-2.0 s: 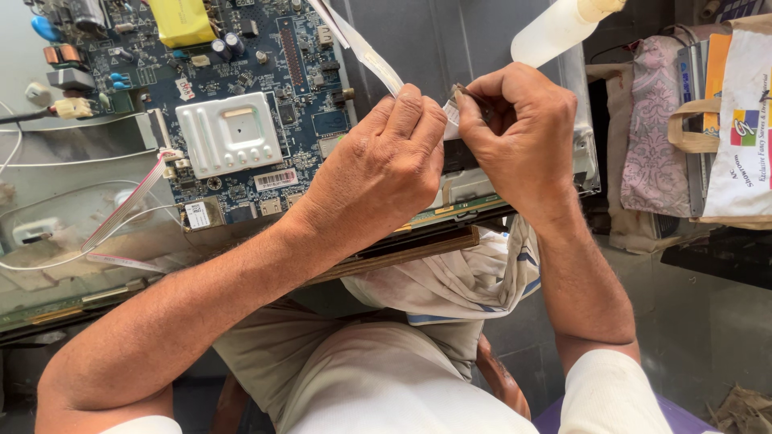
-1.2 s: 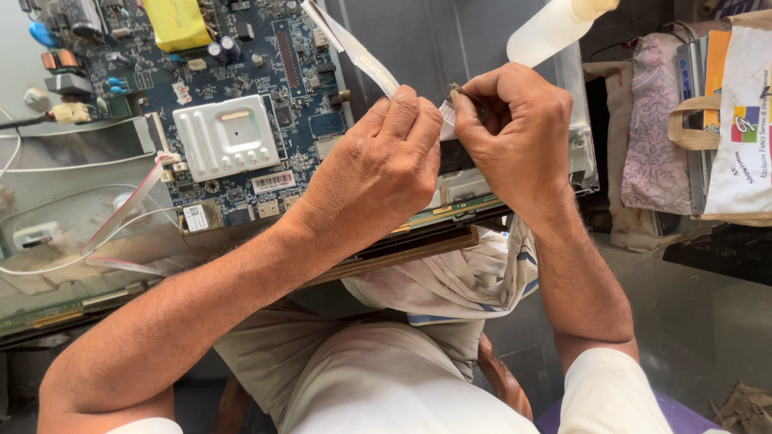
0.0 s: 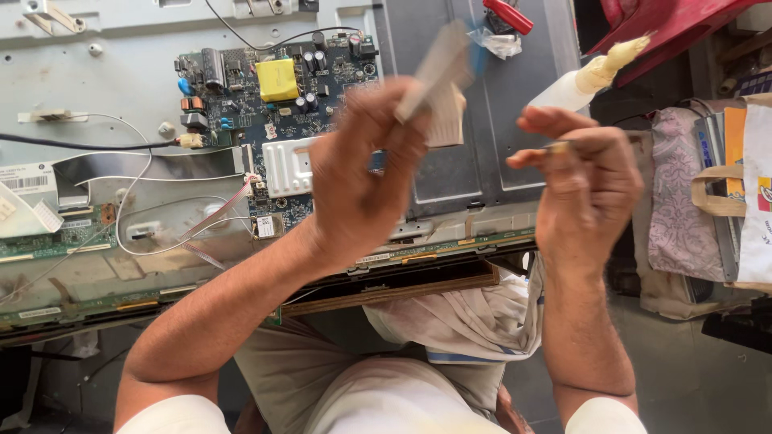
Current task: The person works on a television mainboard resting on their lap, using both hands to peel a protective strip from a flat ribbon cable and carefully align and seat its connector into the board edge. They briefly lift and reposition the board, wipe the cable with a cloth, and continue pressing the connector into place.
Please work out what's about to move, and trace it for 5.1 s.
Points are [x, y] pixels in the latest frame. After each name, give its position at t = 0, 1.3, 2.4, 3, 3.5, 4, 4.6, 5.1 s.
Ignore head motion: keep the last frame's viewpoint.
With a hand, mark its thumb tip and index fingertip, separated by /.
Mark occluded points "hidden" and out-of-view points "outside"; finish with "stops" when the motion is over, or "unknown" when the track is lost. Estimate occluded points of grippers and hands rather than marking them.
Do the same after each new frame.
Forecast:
white ribbon cable with printed text: [437, 78] [422, 108] [416, 129] stops
small metal blade: [558, 146] [500, 176] [515, 155] [495, 149] [492, 148] stops
left hand: [425, 127]/[420, 91] [455, 153]/[417, 68] [436, 192]/[446, 175] [435, 190]/[442, 181] stops
right hand: [557, 151]/[558, 149] [487, 174]/[493, 168] [523, 156]/[529, 162] [501, 150]/[505, 149] [499, 150]/[505, 154] stops

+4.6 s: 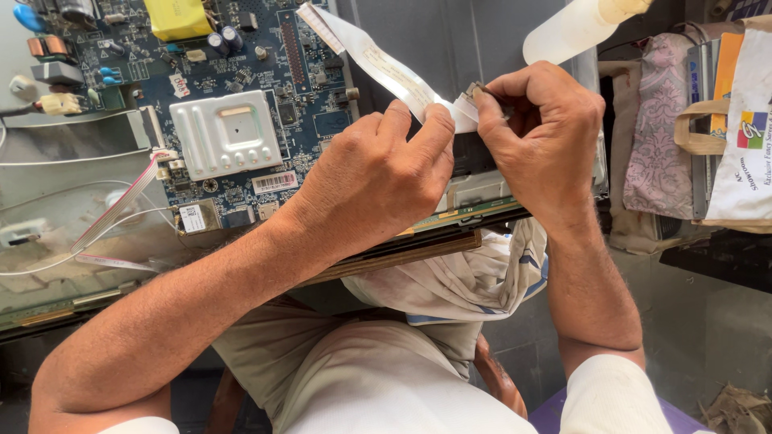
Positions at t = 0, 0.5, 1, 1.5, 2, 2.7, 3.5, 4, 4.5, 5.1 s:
white ribbon cable with printed text: [393, 75] [390, 73] [390, 73] [388, 73] [389, 74] [305, 69] outside hidden hidden hidden
small metal blade: [474, 90] [474, 91] [476, 95] [475, 96] [481, 98] [528, 43] [545, 25] [521, 29] [516, 34] [508, 42]
left hand: [415, 151]/[423, 137] [415, 154]/[422, 138] [412, 154]/[418, 141] [412, 155]/[418, 141] [412, 158]/[420, 140] [361, 134]/[368, 126] outside outside outside outside
right hand: [482, 93]/[490, 99] [481, 94]/[490, 100] [483, 96]/[493, 100] [483, 96]/[492, 101] [491, 101]/[499, 105] [528, 44]/[541, 19] [540, 37]/[553, 12] [520, 31]/[520, 9] [517, 38]/[518, 25] [507, 45]/[505, 25]

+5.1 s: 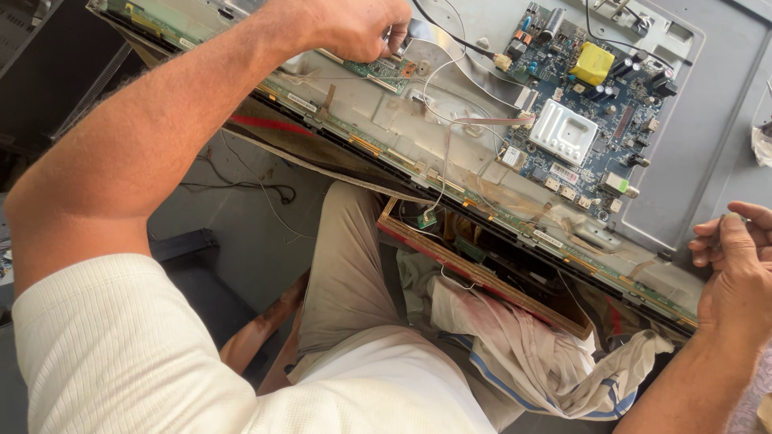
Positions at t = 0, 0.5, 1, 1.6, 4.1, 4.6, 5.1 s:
white ribbon cable with dark foil backing: [466, 60] [466, 60] [466, 60] [466, 62] [486, 43] stops
left hand: [385, 48]/[393, 43] [391, 51]/[400, 40] [379, 46]/[390, 44] [416, 32]/[411, 14] unknown
right hand: [730, 217]/[735, 206] [730, 218]/[732, 206] [729, 219]/[733, 207] [550, 201]/[552, 183] [544, 102]/[564, 105] [540, 97]/[564, 111] [541, 99]/[558, 104]

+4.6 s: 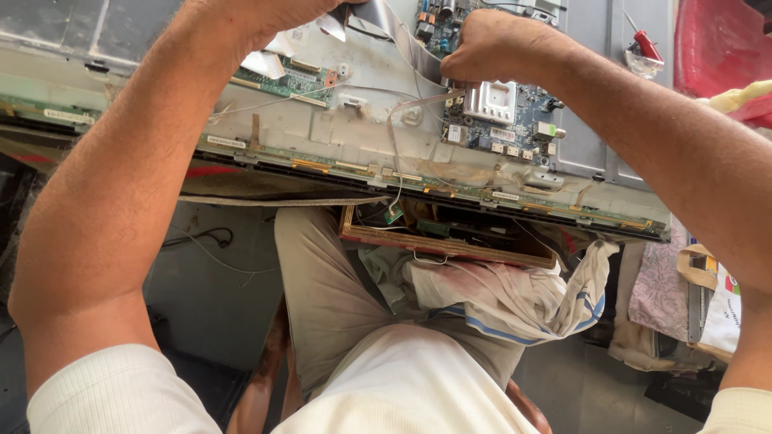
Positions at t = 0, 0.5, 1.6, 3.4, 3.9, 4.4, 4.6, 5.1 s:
white ribbon cable with dark foil backing: [396, 29] [396, 29] [378, 56] hidden [534, 129] [523, 188] [511, 198] [514, 211]
right hand: [453, 69]/[475, 75] [453, 70]/[468, 70] [450, 76]/[452, 79] [575, 72]/[616, 17] [607, 156]/[616, 143] [599, 158]/[594, 166] [604, 155]/[591, 171] [620, 151]/[595, 160]

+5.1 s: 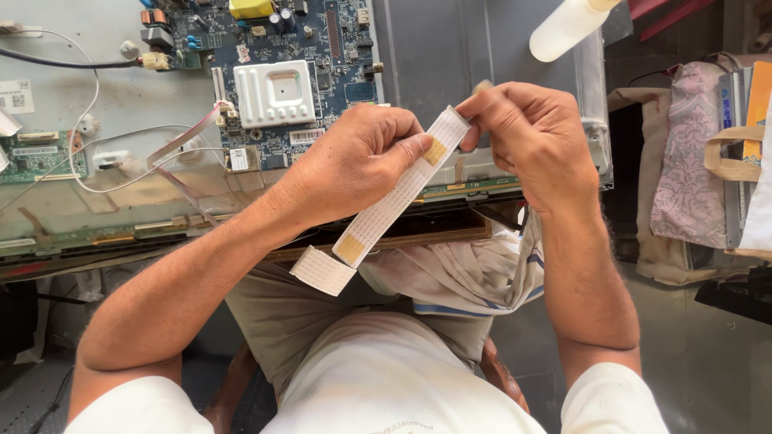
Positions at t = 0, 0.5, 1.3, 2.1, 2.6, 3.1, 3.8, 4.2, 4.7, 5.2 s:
white ribbon cable with dark foil backing: [392, 199] [438, 130] [462, 114] [442, 140] [441, 142] [440, 142] [438, 141] [437, 142] [436, 140] [414, 148]
white squeeze bottle with yellowish nozzle: [566, 27] [566, 27] [566, 27] [588, 43] [575, 38] [571, 25] [573, 26] [581, 29] [541, 4] hidden
left hand: [430, 140]/[419, 164] [426, 163]/[451, 104] [447, 150]/[460, 94] [446, 153]/[457, 104] [444, 151]/[459, 106] [445, 151]/[457, 105] [445, 153]/[457, 107] [443, 155]/[454, 106] [444, 157]/[458, 106] [430, 151]/[450, 100]
right hand: [485, 95]/[464, 112] [473, 83]/[472, 103] [573, 60]/[631, 7] [606, 78]/[592, 32] [615, 63]/[572, 26] [610, 48]/[568, 12] [599, 45]/[569, 20] [608, 55]/[583, 22] [539, 13]/[582, 51] [684, 111]/[676, 139]

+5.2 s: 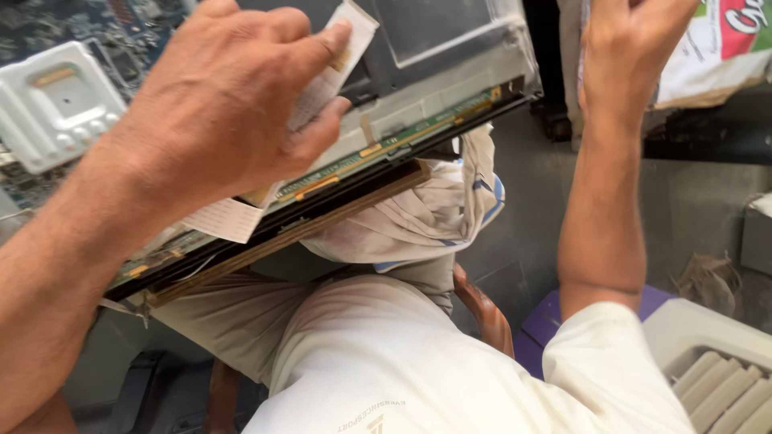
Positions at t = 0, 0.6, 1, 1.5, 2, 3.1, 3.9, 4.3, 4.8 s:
white ribbon cable with dark foil backing: [309, 106] [303, 99] [306, 99] [331, 86] [333, 76] [334, 91] [346, 83] stops
white cloth with blue stripes: [416, 225] [418, 231] [417, 233] [413, 231] [342, 247] [349, 195] [340, 191] [326, 196] [312, 197]
left hand: [329, 104]/[333, 28] [330, 97]/[334, 18] [339, 93]/[341, 16] [350, 90]/[344, 25] [353, 83]/[344, 17] [342, 88]/[354, 15] [343, 82]/[355, 3] [347, 82]/[357, 1] [352, 88]/[353, 6]
right hand: outside/[599, 8] [490, 119]/[490, 115] [515, 119]/[514, 127] [521, 147]/[520, 140] outside [437, 13]/outside [421, 19]/outside [418, 7]/outside [413, 6]/outside

